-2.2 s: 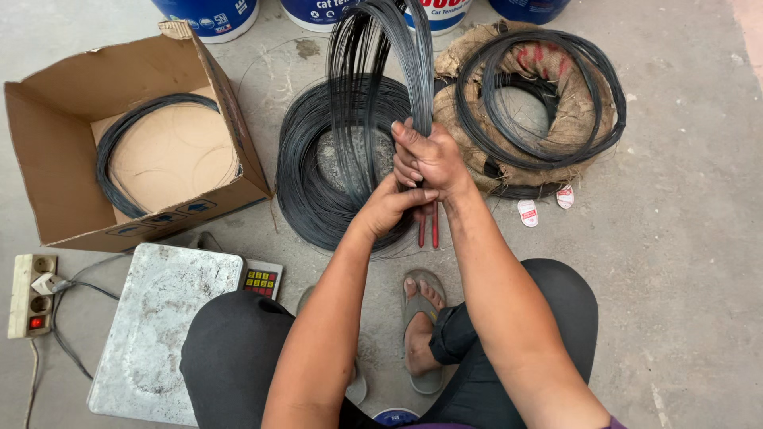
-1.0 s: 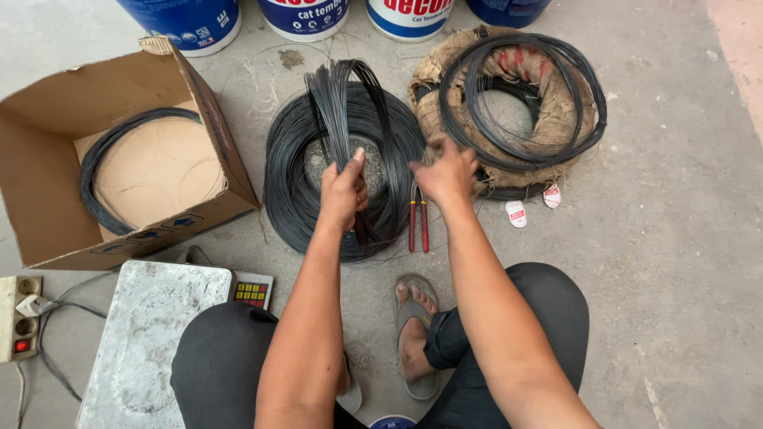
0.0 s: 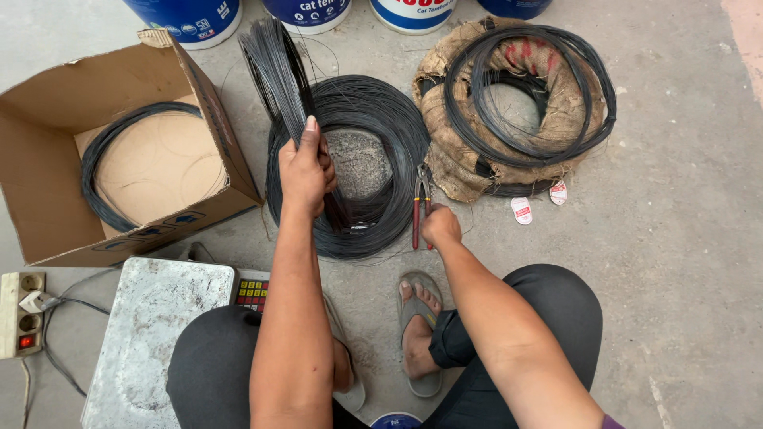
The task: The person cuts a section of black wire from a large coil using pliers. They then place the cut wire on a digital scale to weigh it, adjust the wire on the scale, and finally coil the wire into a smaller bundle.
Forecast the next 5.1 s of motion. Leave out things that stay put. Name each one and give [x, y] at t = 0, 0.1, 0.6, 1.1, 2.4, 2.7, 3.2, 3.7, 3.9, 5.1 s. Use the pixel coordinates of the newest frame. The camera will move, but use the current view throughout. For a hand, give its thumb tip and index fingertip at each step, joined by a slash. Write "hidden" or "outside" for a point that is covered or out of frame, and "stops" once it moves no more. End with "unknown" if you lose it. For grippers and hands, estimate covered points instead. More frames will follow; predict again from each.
small coil of black wire: [296, 113] [296, 113] [337, 108] [337, 113] [305, 124] [310, 125] [308, 128] [306, 134] [309, 133] [322, 132]
red-handled pliers: [422, 205] [422, 205] [422, 205] [422, 205] [408, 201] [429, 249] [430, 227] [427, 165] [425, 172] [431, 267]
left hand: [312, 117]/[325, 150] [312, 116]/[325, 149] [346, 120]/[355, 150] [347, 127]/[354, 154] [331, 136]/[338, 163] [343, 138]/[347, 166] [345, 141]/[354, 165] [345, 140]/[353, 164] [352, 141]/[353, 170] [343, 139]/[349, 168]
right hand: [426, 220]/[425, 216] [418, 221]/[422, 215] [433, 195]/[438, 201] [435, 198]/[432, 207] [419, 185]/[423, 186] [444, 217]/[448, 214] [459, 242]/[466, 243] [425, 208]/[447, 216] [415, 205]/[432, 212] [421, 272]/[414, 266]

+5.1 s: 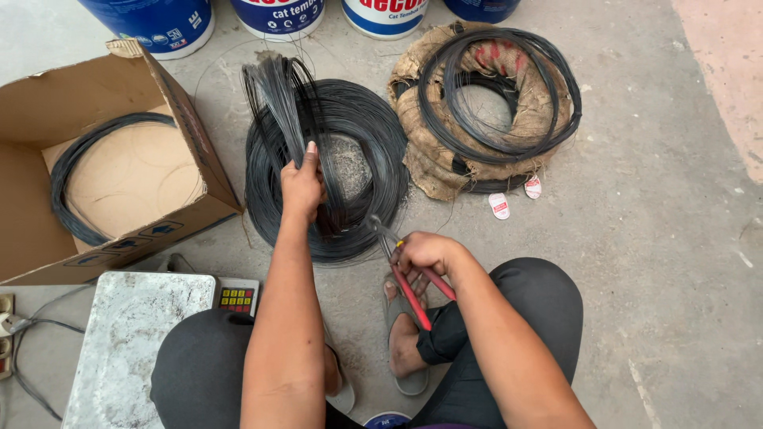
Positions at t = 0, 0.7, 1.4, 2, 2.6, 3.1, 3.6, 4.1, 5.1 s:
small coil of black wire: [292, 135] [291, 134] [290, 137] [295, 152] [317, 156] [314, 158] [313, 185] [310, 189] [307, 192]
red-handled pliers: [408, 265] [433, 266] [408, 252] [393, 174] [350, 167] [351, 177] [340, 204] [343, 213] [340, 218]
left hand: [313, 142]/[320, 170] [307, 140]/[315, 165] [311, 141]/[320, 165] [327, 168]/[334, 193] [360, 216]/[366, 223] [372, 240]/[368, 226] [315, 114]/[317, 131] [303, 122]/[310, 134] [274, 110]/[287, 132]
right hand: [398, 269]/[391, 264] [424, 269]/[419, 259] [432, 266]/[422, 269] [382, 202]/[387, 178] [328, 173]/[339, 180] [333, 188]/[350, 188] [320, 207]/[337, 212] [320, 216]/[342, 218] [310, 235]/[337, 225]

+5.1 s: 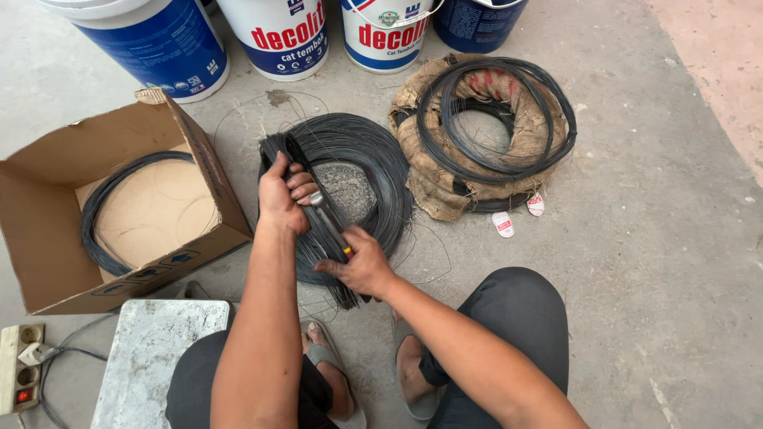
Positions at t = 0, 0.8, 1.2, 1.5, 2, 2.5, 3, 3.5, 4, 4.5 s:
small coil of black wire: [312, 223] [291, 188] [293, 189] [296, 197] stops
red-handled pliers: [343, 247] [394, 174] [417, 162] [410, 197] [387, 275] [371, 275] stops
left hand: [281, 149]/[293, 169] [271, 148]/[291, 174] [291, 152]/[310, 178] [284, 158]/[305, 180] [291, 163]/[311, 185] [293, 163]/[313, 184] [294, 162]/[314, 184] [296, 161]/[318, 181] stops
right hand: [315, 264]/[341, 253] [378, 191]/[379, 161] [394, 187]/[399, 158] [402, 221]/[401, 198] [380, 290]/[374, 270] [365, 287]/[363, 264] [364, 288]/[361, 265] [364, 290]/[361, 268] stops

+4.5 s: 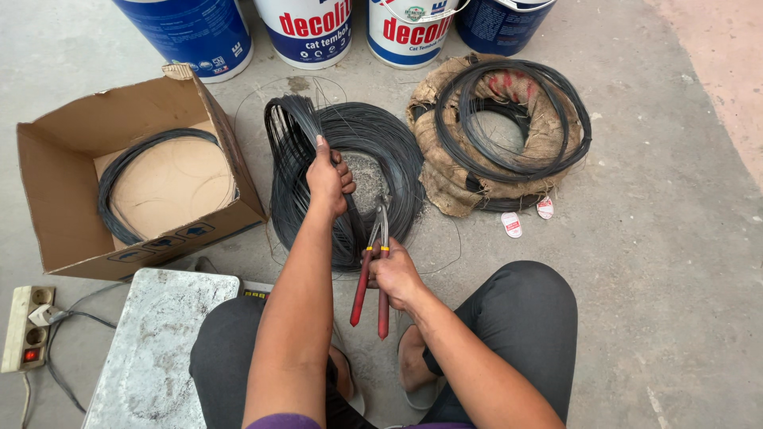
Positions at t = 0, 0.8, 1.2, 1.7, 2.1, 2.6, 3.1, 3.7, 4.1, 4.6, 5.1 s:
small coil of black wire: [312, 176] [314, 176] [311, 176] [310, 158] [294, 131] [284, 93] [305, 88] [319, 153] [351, 168] [341, 195] [328, 180]
red-handled pliers: [376, 257] [383, 251] [413, 246] [413, 261] [416, 240] [444, 187] [421, 200] [391, 145] [388, 156] [357, 217] [332, 253]
left hand: [319, 136]/[338, 158] [320, 138]/[337, 161] [313, 138]/[330, 161] [294, 110]/[310, 140] [300, 98]/[296, 137] [303, 92]/[299, 138] [299, 91]/[295, 139] [378, 187]/[381, 211] [399, 225]/[396, 237] [333, 111]/[340, 132] [312, 115]/[313, 127]
right hand: [369, 274]/[372, 251] [375, 261]/[378, 245] [409, 263]/[401, 238] [420, 277]/[391, 249] [413, 252]/[398, 224] [450, 222]/[446, 183] [413, 221]/[416, 187] [362, 128]/[369, 132] [363, 161]/[373, 156] [337, 231]/[342, 205] [327, 267]/[333, 253]

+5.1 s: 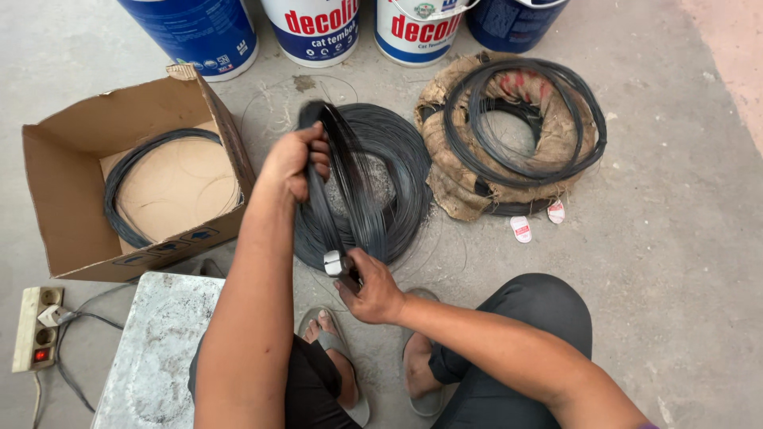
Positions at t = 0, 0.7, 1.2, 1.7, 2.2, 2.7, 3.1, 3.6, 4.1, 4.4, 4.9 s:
small coil of black wire: [340, 191] [293, 167] [295, 179] [291, 159] [267, 154] [276, 169] [167, 210] [61, 264] [173, 222] [260, 198] [259, 200]
red-handled pliers: [343, 271] [403, 203] [424, 198] [416, 207] [388, 229] [376, 247] stops
left hand: [323, 123]/[324, 136] [286, 112]/[281, 147] [277, 123]/[274, 155] [275, 113]/[273, 148] [249, 110]/[249, 146] [249, 119]/[250, 160] [106, 171]/[118, 225] outside [42, 185]/[70, 237] [176, 140]/[190, 182] [236, 125]/[247, 158]
right hand: [337, 280]/[344, 267] [384, 213]/[386, 184] [418, 194]/[413, 183] [403, 214]/[409, 184] [383, 236]/[387, 208] [284, 228]/[283, 245] [233, 269]/[243, 277] [180, 317]/[189, 319] [261, 267]/[253, 268] [299, 263]/[317, 233] [280, 287]/[296, 289]

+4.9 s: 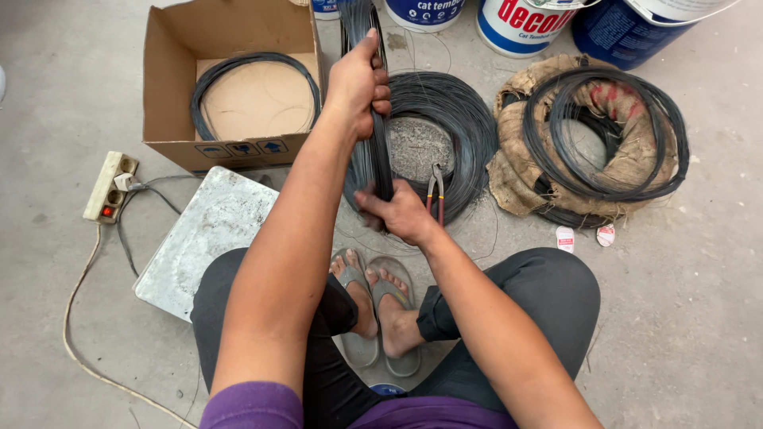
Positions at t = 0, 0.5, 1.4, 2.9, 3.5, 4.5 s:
small coil of black wire: [367, 107] [368, 123] [381, 110] [367, 89] [371, 97] [375, 104]
red-handled pliers: [435, 198] [435, 198] [435, 198] [431, 201] [416, 245] [408, 252]
left hand: [374, 29]/[373, 63] [416, 162]/[407, 139] [406, 148]/[408, 169] [394, 69]/[391, 104] [399, 63]/[397, 97] [391, 69]/[392, 100]
right hand: [356, 195]/[368, 202] [367, 128]/[373, 136] [370, 59]/[367, 77] [411, 210]/[420, 200] [405, 277]/[405, 262] [397, 275]/[404, 254]

